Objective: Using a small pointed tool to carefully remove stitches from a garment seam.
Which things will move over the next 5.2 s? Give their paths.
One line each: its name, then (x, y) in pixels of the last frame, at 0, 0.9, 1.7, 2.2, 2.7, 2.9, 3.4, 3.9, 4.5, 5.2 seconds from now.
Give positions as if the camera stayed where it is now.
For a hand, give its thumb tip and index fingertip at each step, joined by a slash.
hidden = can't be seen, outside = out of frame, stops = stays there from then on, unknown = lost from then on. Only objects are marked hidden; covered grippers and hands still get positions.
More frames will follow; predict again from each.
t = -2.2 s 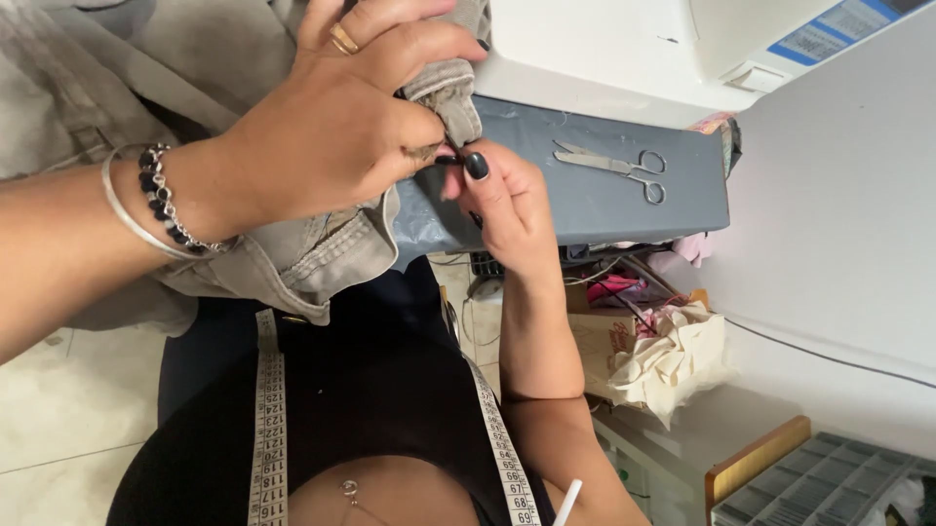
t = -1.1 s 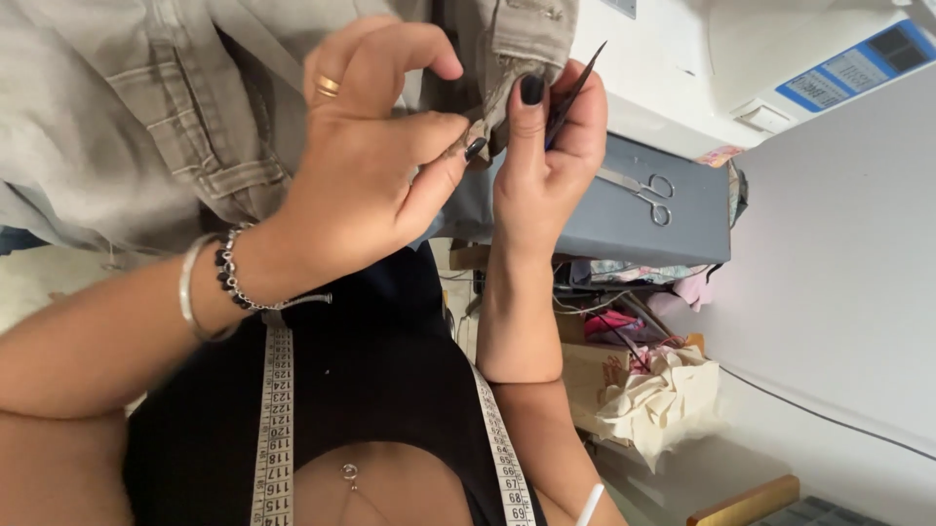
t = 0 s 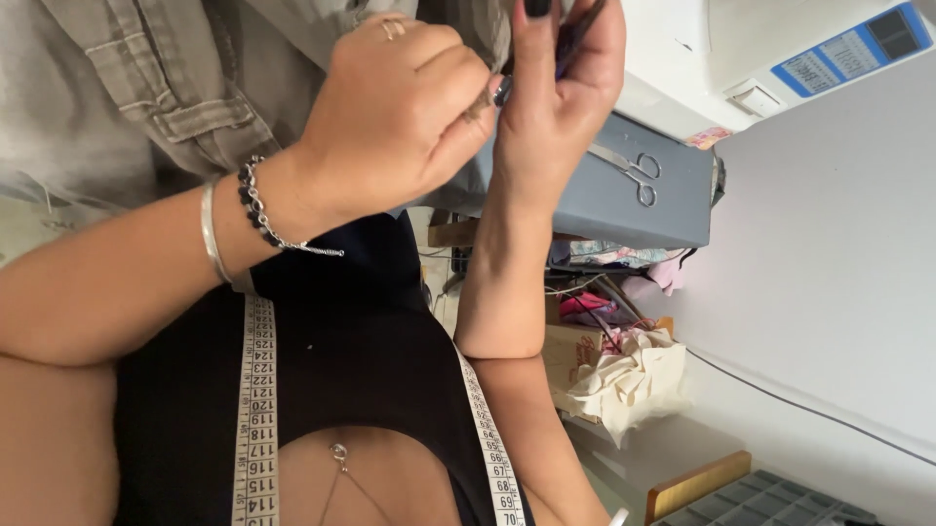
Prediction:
khaki trousers: (219, 80) (153, 5) (214, 72) (154, 25) (246, 129) (283, 170) (121, 42) (251, 119) (193, 35) (185, 3)
blue-handled thread snips: (575, 37) outside hidden hidden hidden hidden hidden hidden hidden outside
left hand: (497, 91)/(447, 113) (490, 107)/(361, 85) (419, 160)/(384, 183) (301, 89)/(288, 132) unknown
right hand: (545, 6)/(551, 31) outside outside outside (558, 31)/(582, 64) (723, 500)/(690, 519) (585, 493)/(612, 515) (575, 464)/(601, 519) outside outside

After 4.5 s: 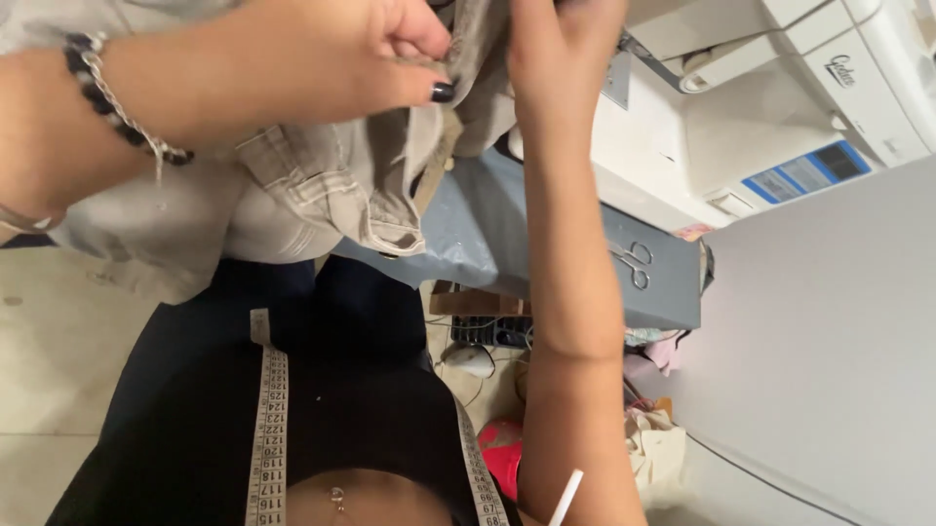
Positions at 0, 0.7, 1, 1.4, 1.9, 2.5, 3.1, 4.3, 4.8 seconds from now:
khaki trousers: (285, 161) (271, 131) (274, 129) (284, 137) (287, 132) (297, 131) (293, 134) (308, 143) (309, 156)
blue-handled thread snips: hidden (509, 20) (503, 20) (513, 12) (505, 22) (477, 74) (471, 73) (505, 44) (511, 40)
left hand: (437, 73)/(409, 98) (435, 34)/(419, 38) (430, 48)/(403, 40) (431, 43)/(420, 39) (427, 42)/(423, 32) (430, 35)/(427, 36) (429, 37)/(438, 30) (446, 45)/(421, 49) (435, 69)/(395, 74)
right hand: outside/(536, 8) outside/(478, 17) (448, 14)/(464, 24) outside/(480, 12) outside/(480, 14) (489, 63)/(455, 98) (483, 61)/(456, 109) (459, 40)/(472, 27) (470, 23)/(484, 36)

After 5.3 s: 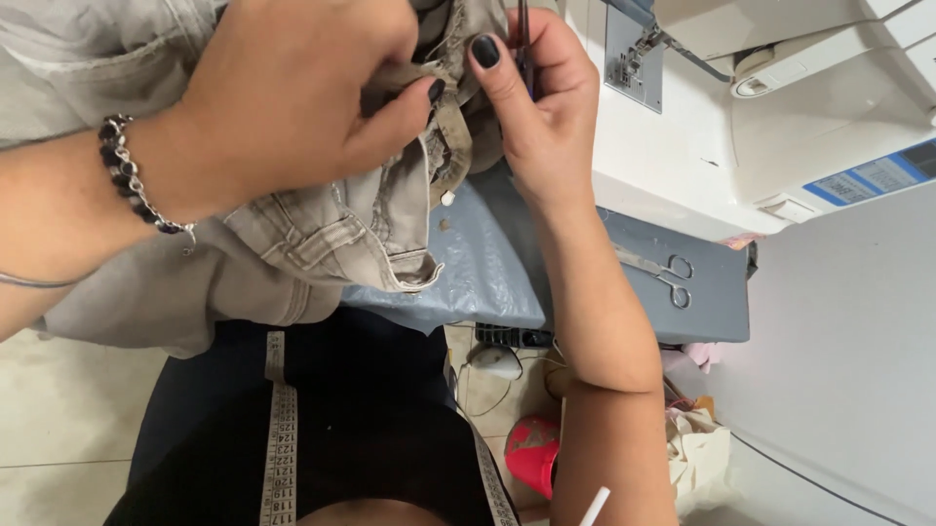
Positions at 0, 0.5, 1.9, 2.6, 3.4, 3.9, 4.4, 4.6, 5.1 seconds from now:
khaki trousers: (285, 205) (291, 199) (265, 207) (268, 224) (285, 228) (278, 221) (281, 227) (284, 231) (291, 240)
blue-handled thread snips: (524, 56) (507, 51) (470, 109) (458, 101) (450, 107) (459, 102) (448, 101) (462, 94) (496, 74)
left hand: (422, 89)/(381, 82) (435, 84)/(414, 98) (412, 62)/(392, 76) (393, 59)/(391, 88) (380, 78)/(389, 104) (413, 71)/(392, 88) (405, 69)/(391, 92) (410, 92)/(398, 126) (421, 101)/(403, 100)
right hand: (478, 48)/(487, 53) (473, 44)/(473, 42) (475, 125)/(459, 140) (469, 114)/(450, 155) (460, 118)/(481, 166) (471, 111)/(459, 153) (459, 115)/(452, 158) (466, 110)/(454, 155) (457, 74)/(459, 44)

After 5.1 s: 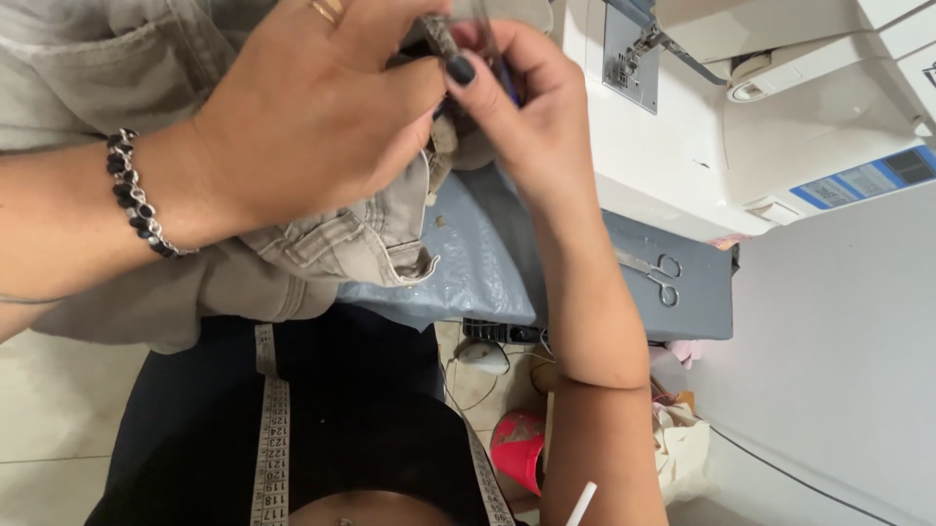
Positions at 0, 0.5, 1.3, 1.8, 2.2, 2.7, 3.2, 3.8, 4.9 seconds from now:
khaki trousers: (285, 231) (286, 239) (260, 229) (262, 171) (262, 185) (274, 216) (275, 179) (245, 188) (262, 248)
blue-handled thread snips: (497, 66) (514, 46) (526, 41) (533, 38) (566, 14) (573, 20) (579, 39) (587, 64) (528, 163)
left hand: (421, 91)/(403, 89) (461, 124)/(396, 107) (410, 66)/(355, 58) (414, 74)/(365, 88) (438, 65)/(391, 98) (444, 64)/(389, 66) unknown
right hand: (459, 65)/(460, 34) (479, 46)/(487, 29) (471, 30)/(505, 53) (484, 22)/(511, 29) outside/(541, 32) (544, 0)/(552, 41) outside/(516, 7) (550, 96)/(539, 52) (517, 146)/(498, 201)

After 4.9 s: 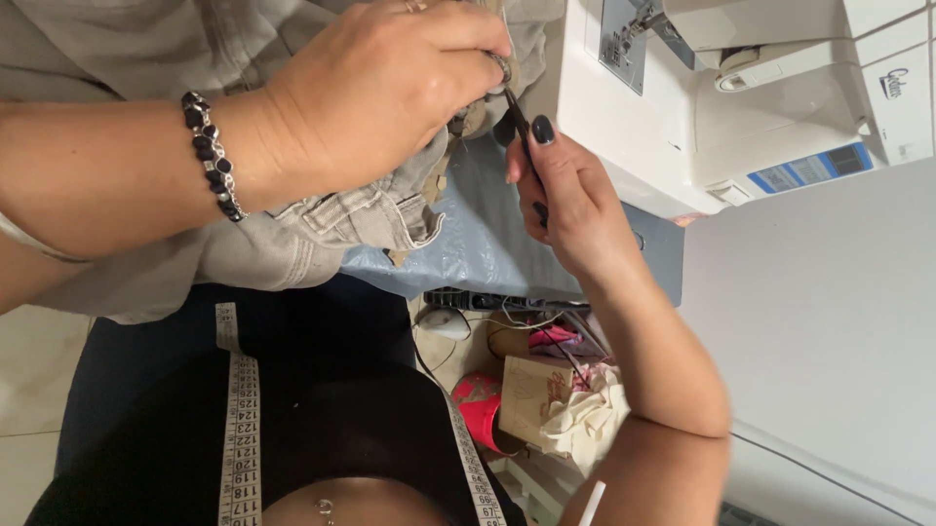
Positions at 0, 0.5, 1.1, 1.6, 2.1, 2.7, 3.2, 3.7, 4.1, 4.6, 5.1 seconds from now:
khaki trousers: (271, 219) (268, 215) (286, 209) (283, 216) (281, 200) (282, 216) (321, 208) (308, 4) outside (304, 167) (284, 158)
blue-handled thread snips: (526, 139) (520, 126) (571, 124) (557, 51) (568, 43) (533, 200) (537, 190) stops
left hand: (464, 82)/(492, 74) (481, 87)/(492, 83) (478, 93)/(487, 83) (479, 91)/(443, 87) (475, 93)/(429, 83) (481, 103)/(434, 104) (480, 95)/(430, 83) (390, 176)/(357, 185) (373, 139)/(366, 150) (501, 84)/(464, 102) (494, 92)/(474, 106)
right hand: (540, 127)/(512, 179) (534, 125)/(528, 185) (547, 129)/(531, 119) (533, 37)/(549, 66) (548, 40)/(545, 59) (525, 198)/(538, 183) (498, 142)/(537, 61) (490, 196)/(547, 172) (498, 175)/(547, 141) (583, 58)/(578, 59) outside

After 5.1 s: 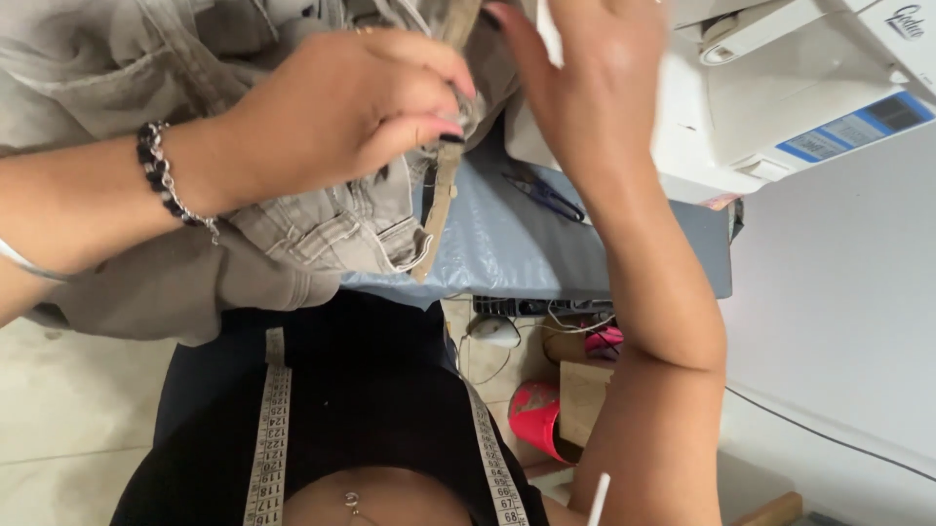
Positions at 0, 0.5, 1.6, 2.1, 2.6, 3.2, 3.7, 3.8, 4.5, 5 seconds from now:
khaki trousers: (263, 205) (264, 199) (263, 224) (265, 232) (234, 151) (230, 151) (229, 148) (235, 151) (233, 155) (242, 154)
blue-handled thread snips: (546, 196) (534, 184) (474, 170) (475, 174) (476, 176) (472, 174) (503, 193) (490, 198) (475, 188) (467, 177)
left hand: (447, 118)/(435, 132) (433, 111)/(432, 123) (433, 146)/(408, 152) (433, 156)/(407, 153) (426, 149)/(409, 164) (429, 163)/(415, 167) (434, 169)/(422, 158) (437, 171)/(422, 159) (437, 173)/(420, 157) (421, 162)/(413, 170)
right hand: (497, 17)/(518, 7) (546, 206)/(548, 179) (489, 182)/(458, 183) (484, 182)/(460, 184) (485, 182)/(475, 216) (477, 183)/(481, 218) (502, 193)/(491, 225) (494, 197)/(478, 228) (485, 187)/(471, 227) (474, 183)/(469, 220)

